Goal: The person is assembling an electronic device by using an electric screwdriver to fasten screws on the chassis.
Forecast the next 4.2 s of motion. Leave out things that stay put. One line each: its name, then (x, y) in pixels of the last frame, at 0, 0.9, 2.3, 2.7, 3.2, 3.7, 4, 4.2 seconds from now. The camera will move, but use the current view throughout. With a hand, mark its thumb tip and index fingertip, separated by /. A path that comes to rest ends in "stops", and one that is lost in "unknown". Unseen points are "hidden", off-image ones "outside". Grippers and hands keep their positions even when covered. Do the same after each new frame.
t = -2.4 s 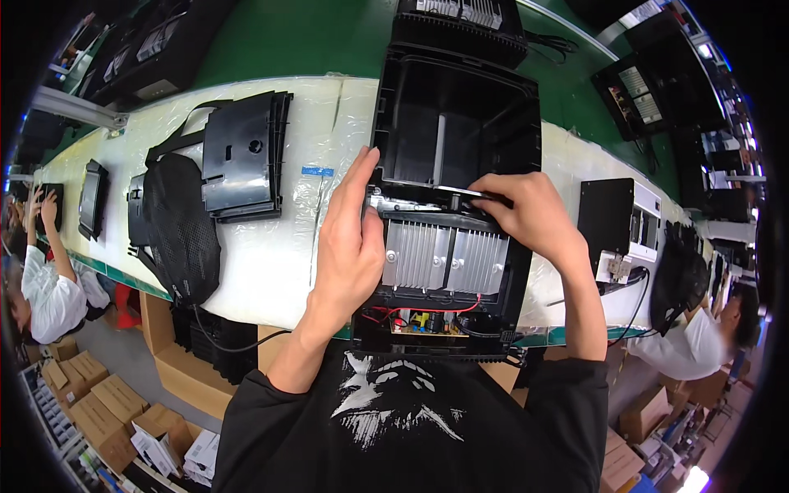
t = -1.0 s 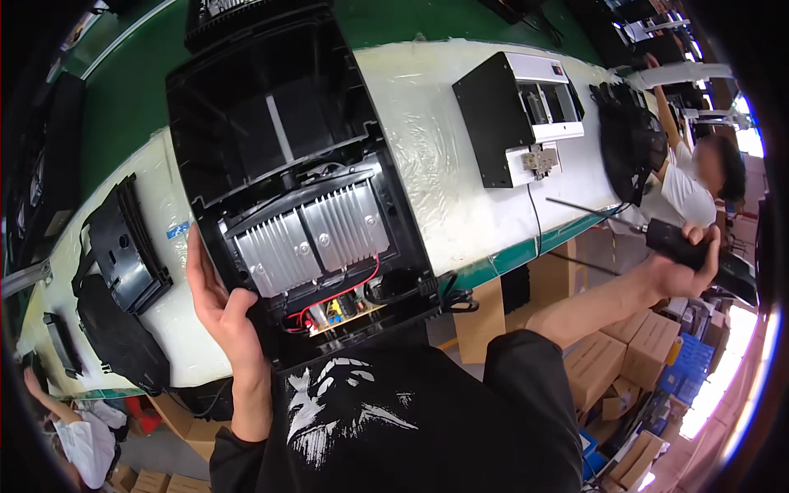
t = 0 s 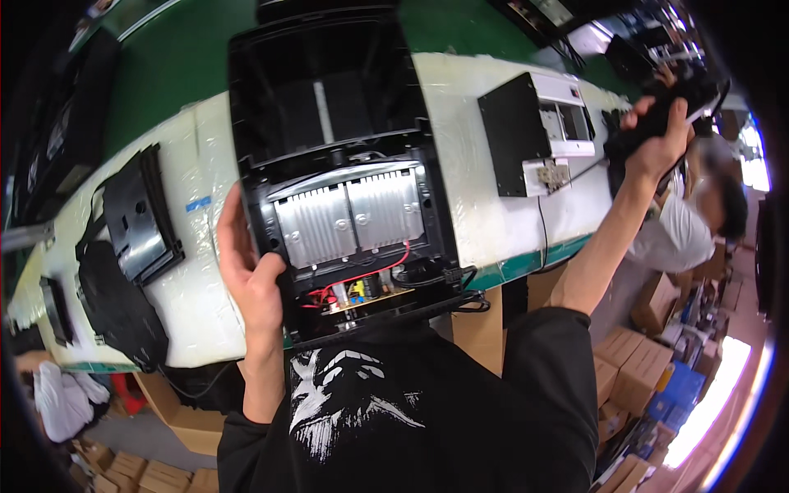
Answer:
black electric screwdriver: (660, 117) (601, 398) (574, 349) (574, 351) (568, 356) (572, 356) (571, 352) (604, 372)
right hand: (679, 105)/(654, 97) (592, 481)/(651, 410) (585, 446)/(646, 321) (575, 449)/(644, 328) (576, 426)/(618, 325) (558, 368)/(525, 353) (588, 374)/(527, 355) (594, 412)/(587, 391)

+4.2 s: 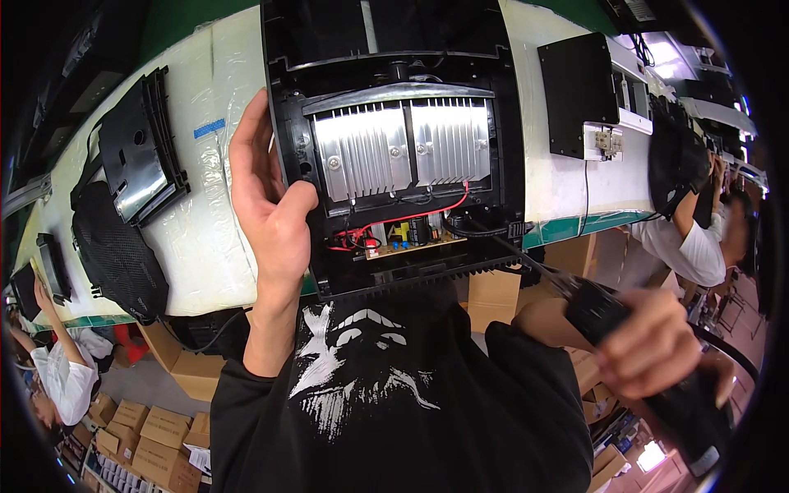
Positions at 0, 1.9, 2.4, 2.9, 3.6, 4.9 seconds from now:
black device chassis with silver heat sinks: (398, 96) (388, 99) (377, 99) (375, 101) (357, 97) (385, 108)
black electric screwdriver: (647, 367) hidden (459, 448) (425, 427) (386, 425) (687, 316)
left hand: (309, 191)/(271, 91) (312, 182)/(274, 97) (315, 179)/(279, 100) (321, 178)/(286, 98) (330, 175)/(287, 100) (237, 101)/(295, 22)

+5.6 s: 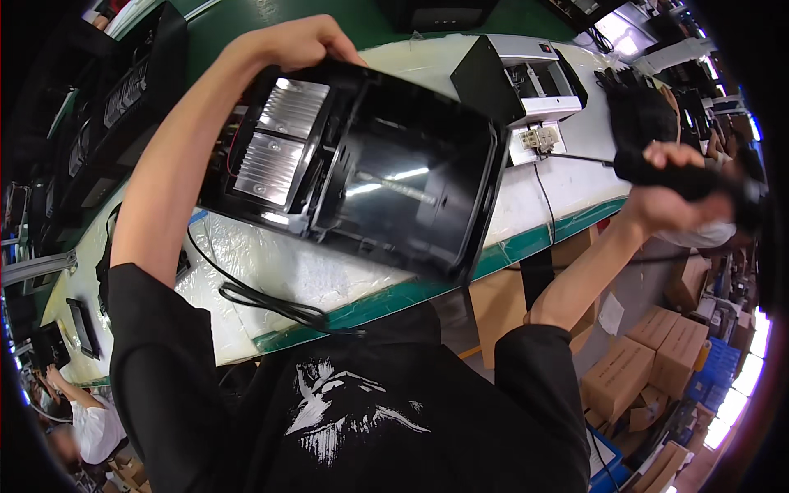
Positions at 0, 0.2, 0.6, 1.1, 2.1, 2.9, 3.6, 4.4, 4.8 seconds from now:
black device chassis with silver heat sinks: (345, 170) (356, 204) (321, 212) (314, 225) (317, 230) (321, 229) (310, 221) stops
black electric screwdriver: (678, 176) (661, 89) (674, 108) (730, 281) (564, 266) (460, 210) (473, 215) (693, 233) (659, 74)
left hand: (312, 64)/(362, 69) (355, 98)/(399, 119) (307, 286)/(263, 215) (286, 322)/(232, 242) (272, 323)/(256, 313) (275, 324)/(255, 316) (278, 320)/(247, 282) (276, 324)/(240, 270) (276, 324)/(238, 266)
right hand: (724, 223)/(687, 151) (701, 81)/(659, 57) (721, 106)/(674, 77) unknown

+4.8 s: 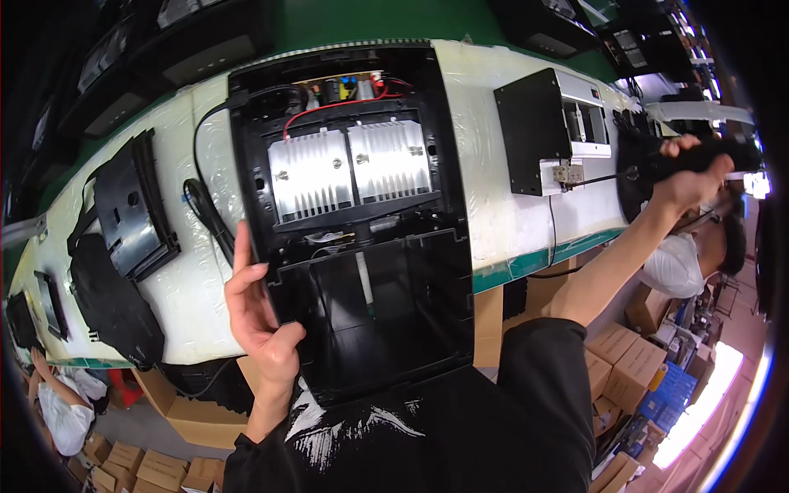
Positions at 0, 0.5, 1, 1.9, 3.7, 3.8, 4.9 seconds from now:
black device chassis with silver heat sinks: (357, 224) (349, 229) (339, 239) hidden (358, 223) (365, 214) (389, 183)
black electric screwdriver: (693, 158) (714, 214) (706, 357) (242, 343) (698, 318) (697, 324) (671, 151)
left hand: (298, 332)/(265, 266) (302, 322)/(264, 249) (312, 315)/(272, 246) unknown

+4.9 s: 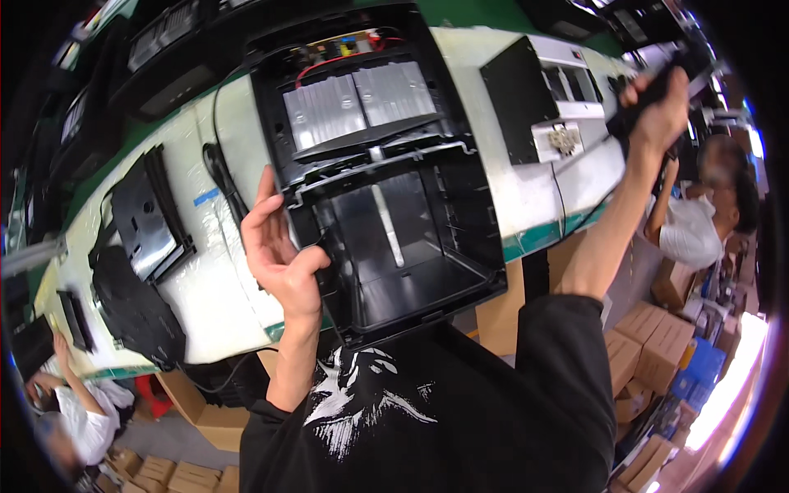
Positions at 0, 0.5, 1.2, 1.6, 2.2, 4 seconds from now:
black electric screwdriver: (657, 92) (697, 377) (619, 325) (592, 340) (610, 331) hidden

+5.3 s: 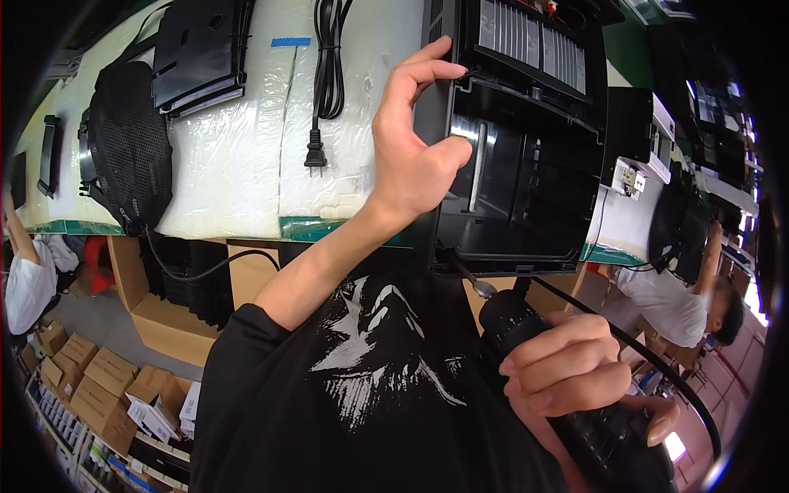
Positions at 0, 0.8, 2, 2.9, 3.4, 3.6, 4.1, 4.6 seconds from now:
black electric screwdriver: (567, 388) (587, 452) (646, 211) stops
left hand: (452, 134)/(458, 76) (453, 147)/(455, 84) (416, 141)/(398, 89) (703, 83)/(718, 107) (681, 41)/(698, 64) unknown
right hand: (588, 430)/(568, 391) (611, 472)/(669, 380) (579, 252)/(567, 215) unknown

